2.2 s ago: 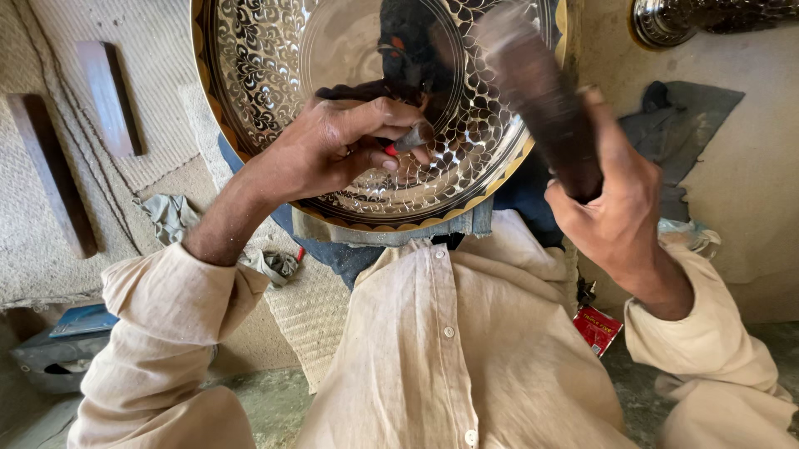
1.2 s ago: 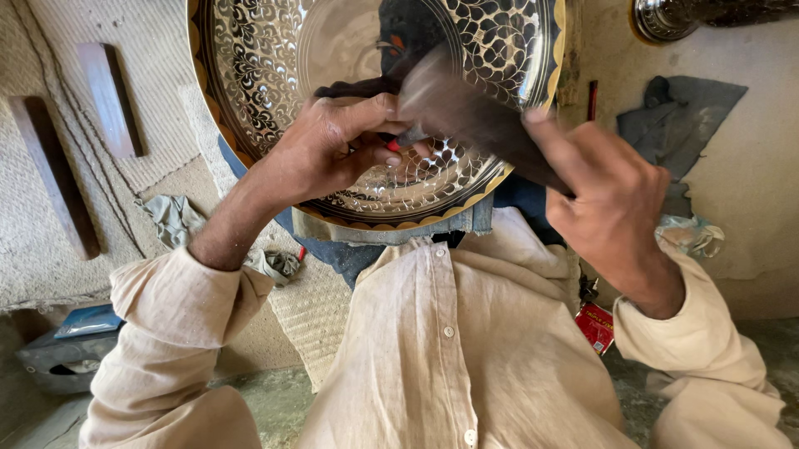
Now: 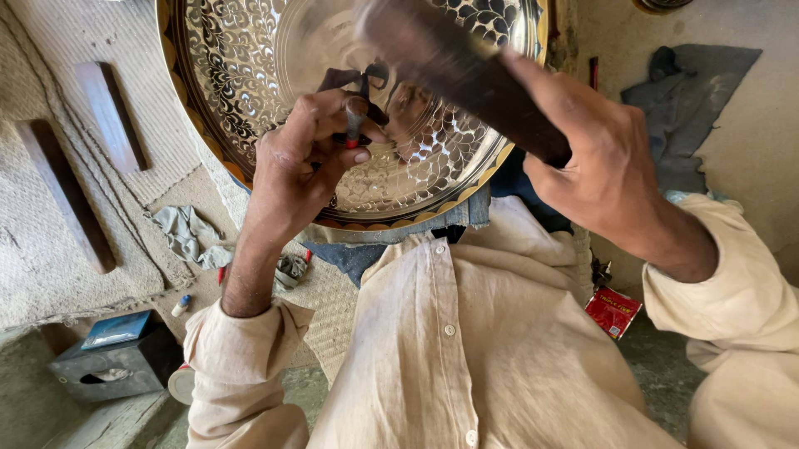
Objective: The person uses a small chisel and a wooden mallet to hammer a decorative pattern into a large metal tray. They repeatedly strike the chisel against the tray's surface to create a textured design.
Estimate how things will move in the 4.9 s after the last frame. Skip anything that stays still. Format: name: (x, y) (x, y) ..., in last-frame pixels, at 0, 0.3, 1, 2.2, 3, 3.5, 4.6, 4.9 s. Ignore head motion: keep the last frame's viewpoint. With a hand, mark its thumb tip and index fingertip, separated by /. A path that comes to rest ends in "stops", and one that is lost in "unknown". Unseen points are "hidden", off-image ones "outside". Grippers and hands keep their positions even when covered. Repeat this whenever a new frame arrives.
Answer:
small metal chisel with red band: (353, 126) (355, 133) (357, 131) (352, 129) (310, 137) (418, 188) (415, 215) (417, 215)
dark wooden mallet stick: (472, 81) (467, 109) (479, 74) (478, 75) (630, 166) (632, 200) (526, 195) (589, 173)
left hand: (357, 147)/(348, 109) (359, 147)/(352, 106) (353, 153)/(355, 104) (350, 150)/(354, 96) (330, 163)/(315, 117) (406, 216)/(439, 163) (404, 242)/(455, 196) (404, 240)/(454, 192)
right hand: (530, 132)/(506, 74) (539, 135)/(489, 81) (528, 134)/(504, 62) (547, 113)/(536, 56) (522, 191)/(563, 143) (541, 241)/(577, 208) (559, 225)/(556, 191) (553, 228)/(604, 154)

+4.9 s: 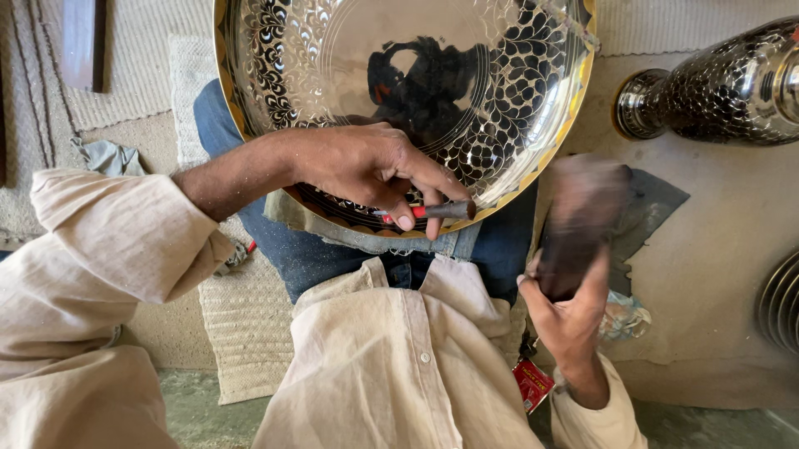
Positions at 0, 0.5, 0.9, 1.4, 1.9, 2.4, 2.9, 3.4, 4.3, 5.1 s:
small metal chisel with red band: (433, 212) (431, 211) (431, 212) (437, 197) (438, 198) (438, 198) (436, 198) (434, 203) (434, 203) (437, 181)
dark wooden mallet stick: (576, 233) (516, 232) (519, 232) (612, 238) (575, 220) (544, 216) (567, 213) (542, 211) (565, 215) (613, 192)
left hand: (411, 232)/(476, 203) (410, 233)/(475, 211) (399, 208)/(478, 210) (415, 216)/(481, 181) (422, 221)/(478, 181) (421, 217)/(481, 182) (418, 219)/(482, 184) (408, 218)/(471, 184) (415, 223)/(474, 189) (420, 200)/(468, 150)
right hand: (528, 272)/(594, 220) (541, 270)/(555, 227) (543, 260)/(561, 223) (545, 265)/(612, 225) (551, 255)/(628, 226) (530, 261)/(578, 210) (541, 257)/(582, 204) (541, 257)/(580, 200) (554, 251)/(594, 196) (554, 240)/(612, 190)

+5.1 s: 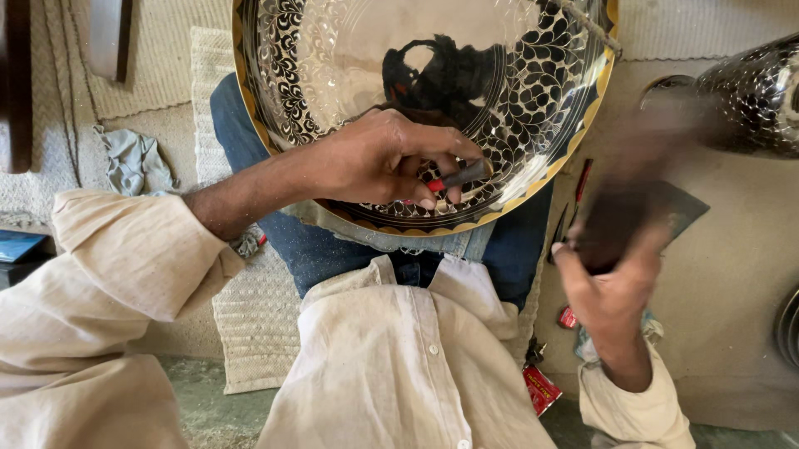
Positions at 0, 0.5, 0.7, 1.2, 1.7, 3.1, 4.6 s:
small metal chisel with red band: (449, 180) (447, 156) (447, 178) (444, 181) (444, 181) (446, 184) (448, 175)
dark wooden mallet stick: (627, 197) (615, 232) (588, 191) (607, 168) (525, 170) (526, 172) (596, 157)
left hand: (431, 199)/(483, 149) (437, 185)/(474, 136) (431, 198)/(481, 158) (425, 200)/(480, 162) (425, 201)/(485, 160) (434, 198)/(491, 166) (431, 194)/(479, 156)
right hand: (564, 243)/(626, 196) (528, 242)/(591, 225) (521, 235)/(593, 205) (548, 238)/(624, 177) (558, 228)/(575, 177) (567, 221)/(574, 163) (551, 224)/(603, 167)

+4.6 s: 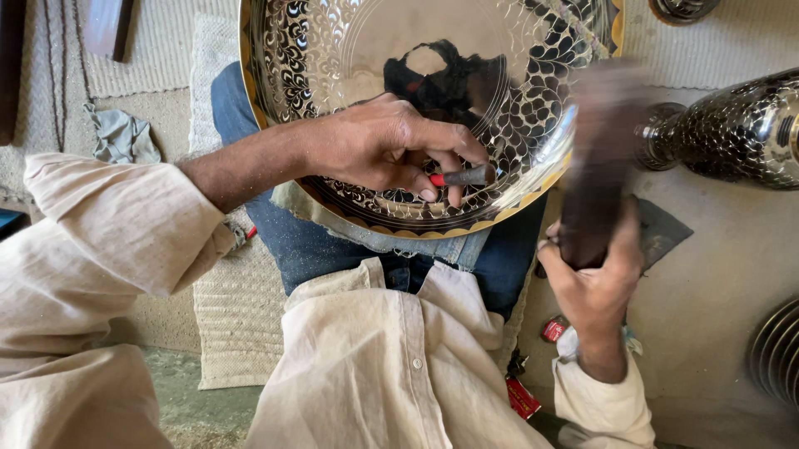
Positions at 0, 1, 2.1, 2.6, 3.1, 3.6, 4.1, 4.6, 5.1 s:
small metal chisel with red band: (452, 178) (452, 184) (462, 164) (461, 176) (461, 179) (460, 181) (462, 180) (463, 180) (471, 164)
dark wooden mallet stick: (599, 172) (584, 158) (675, 172) (697, 178) (534, 180) (610, 175) (601, 181) (559, 184) (689, 196)
left hand: (433, 196)/(486, 162) (439, 198)/(498, 164) (443, 187)/(489, 139) (450, 188)/(504, 156) (440, 192)/(505, 163) (445, 194)/(502, 168) (445, 194)/(499, 168) (446, 195)/(506, 165) (446, 186)/(496, 146)
right hand: (549, 235)/(606, 183) (551, 227)/(614, 154) (571, 228)/(696, 176) (586, 234)/(730, 223) (563, 232)/(583, 186) (557, 231)/(634, 165) (573, 228)/(618, 188) (573, 229)/(615, 180) (570, 231)/(669, 190)

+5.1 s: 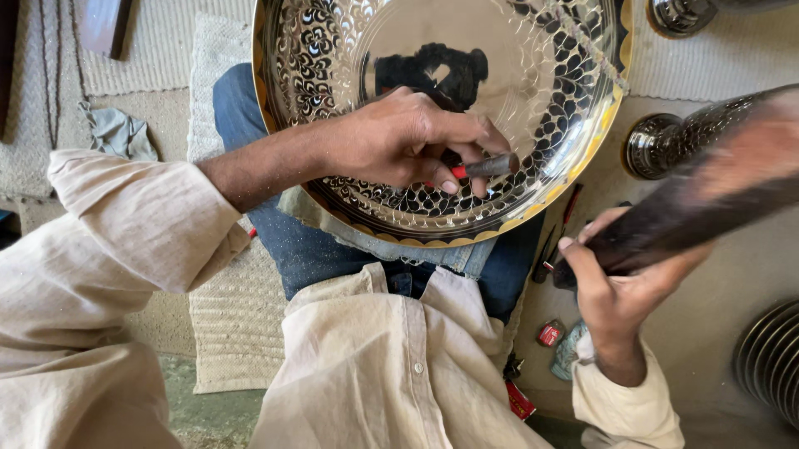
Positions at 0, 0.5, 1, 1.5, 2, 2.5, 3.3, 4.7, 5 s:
small metal chisel with red band: (476, 168) (475, 188) (472, 193) (472, 199) (465, 196) (475, 201) (482, 192) (473, 201) (485, 205)
dark wooden mallet stick: (687, 202) (598, 213) (542, 217) (649, 210) (533, 204) (623, 218) (608, 216) (548, 225) (665, 241)
left hand: (450, 190)/(501, 151) (458, 202)/(520, 176) (448, 207)/(498, 191) (446, 209)/(507, 194) (447, 211)/(484, 214) (451, 210)/(508, 199) (460, 205)/(522, 179) (452, 213)/(494, 207) (459, 212)/(519, 202)
right hand: (570, 235)/(667, 196) (521, 248)/(595, 237) (551, 261)/(586, 239) (551, 248)/(636, 219) (563, 250)/(588, 206) (564, 247)/(614, 219) (529, 249)/(610, 238) (571, 265)/(602, 230) (568, 254)/(635, 230)

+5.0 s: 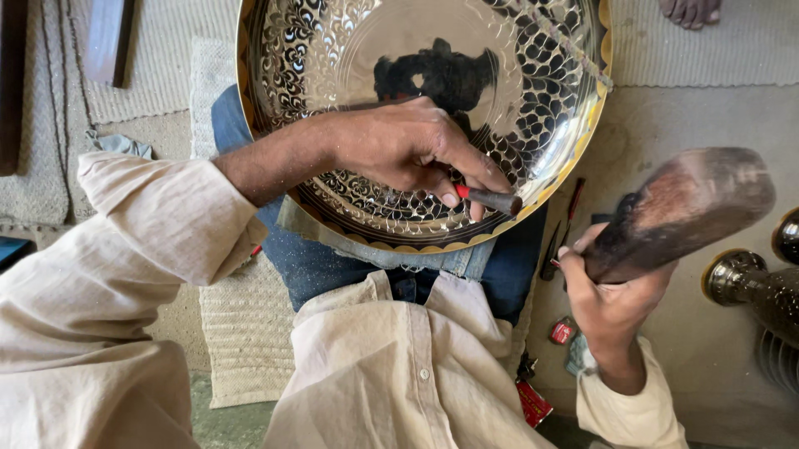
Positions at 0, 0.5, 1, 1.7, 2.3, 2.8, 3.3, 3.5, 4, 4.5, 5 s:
small metal chisel with red band: (478, 196) (472, 191) (476, 181) (425, 123) (413, 123) (381, 157) (385, 166) (391, 175) (441, 194) (397, 164) (398, 165)
dark wooden mallet stick: (664, 218) (554, 209) (553, 200) (612, 205) (602, 185) (547, 165) (494, 155) (501, 150) (542, 171) (490, 134) (499, 124)
left hand: (453, 206)/(511, 191) (457, 202)/(500, 192) (454, 194)/(499, 168) (434, 152)/(435, 93) (425, 151)/(418, 92) (398, 185)/(383, 134) (403, 188)/(382, 139) (399, 193)/(387, 144) (446, 219)/(439, 167) (406, 186)/(396, 133) (407, 189)/(400, 135)
right hand: (569, 240)/(631, 209) (580, 240)/(604, 205) (581, 238)/(605, 201) (533, 238)/(568, 228) (536, 241)/(579, 224) (529, 237)/(577, 195) (532, 208)/(545, 130) (545, 185)/(514, 123) (594, 231)/(554, 139) (567, 187)/(517, 115) (576, 188)/(531, 86)

